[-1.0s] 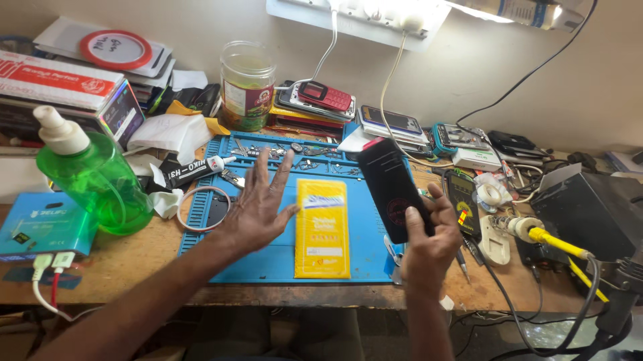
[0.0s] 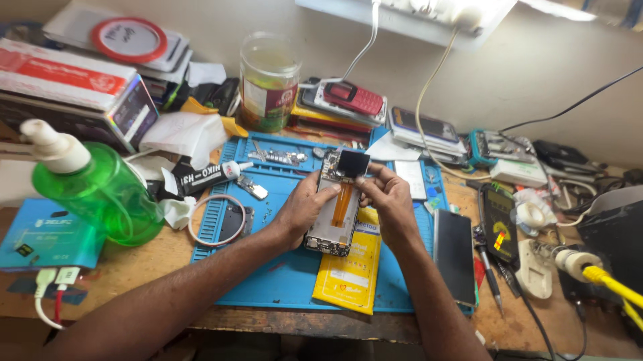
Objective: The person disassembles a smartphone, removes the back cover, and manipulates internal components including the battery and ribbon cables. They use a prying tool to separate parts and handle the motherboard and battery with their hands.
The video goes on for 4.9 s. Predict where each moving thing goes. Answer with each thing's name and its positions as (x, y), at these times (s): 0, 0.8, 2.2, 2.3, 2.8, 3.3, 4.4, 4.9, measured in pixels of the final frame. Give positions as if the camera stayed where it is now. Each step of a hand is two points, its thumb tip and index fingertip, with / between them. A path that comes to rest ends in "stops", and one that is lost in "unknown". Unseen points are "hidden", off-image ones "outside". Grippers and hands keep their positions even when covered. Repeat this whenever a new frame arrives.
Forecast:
smartphone with orange ribbon cable inside: (338, 203) (334, 208) (332, 214) (332, 214) (333, 216) (333, 218) (335, 220) (334, 199)
left hand: (338, 185)/(342, 179) (341, 195)/(341, 184) (332, 186)/(338, 192) (333, 187)/(339, 194) (338, 194)/(337, 192) (339, 196)/(341, 194) (335, 192)/(340, 197) (323, 176)/(332, 175)
right hand: (359, 179)/(358, 165) (354, 188)/(357, 168) (350, 199)/(350, 177) (349, 200)/(350, 178) (351, 200)/(349, 182) (350, 202)/(350, 178) (348, 199)/(355, 169) (371, 176)/(386, 150)

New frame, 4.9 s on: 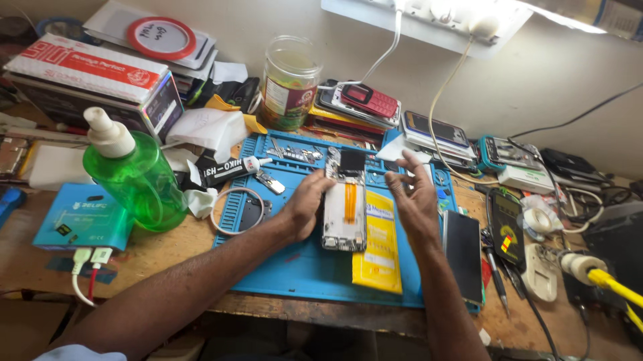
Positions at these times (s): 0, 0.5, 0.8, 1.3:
smartphone with orange ribbon cable inside: (345, 200) (328, 183) (356, 225) (409, 242)
yellow battery packet: (377, 241) (377, 241) (377, 241) (361, 251)
left hand: (334, 178)/(343, 177) (308, 166)/(316, 158) (344, 205)/(355, 194) (367, 303)/(370, 262)
right hand: (382, 178)/(396, 154) (364, 261)/(377, 229) (344, 268)/(389, 223) (394, 279)/(442, 233)

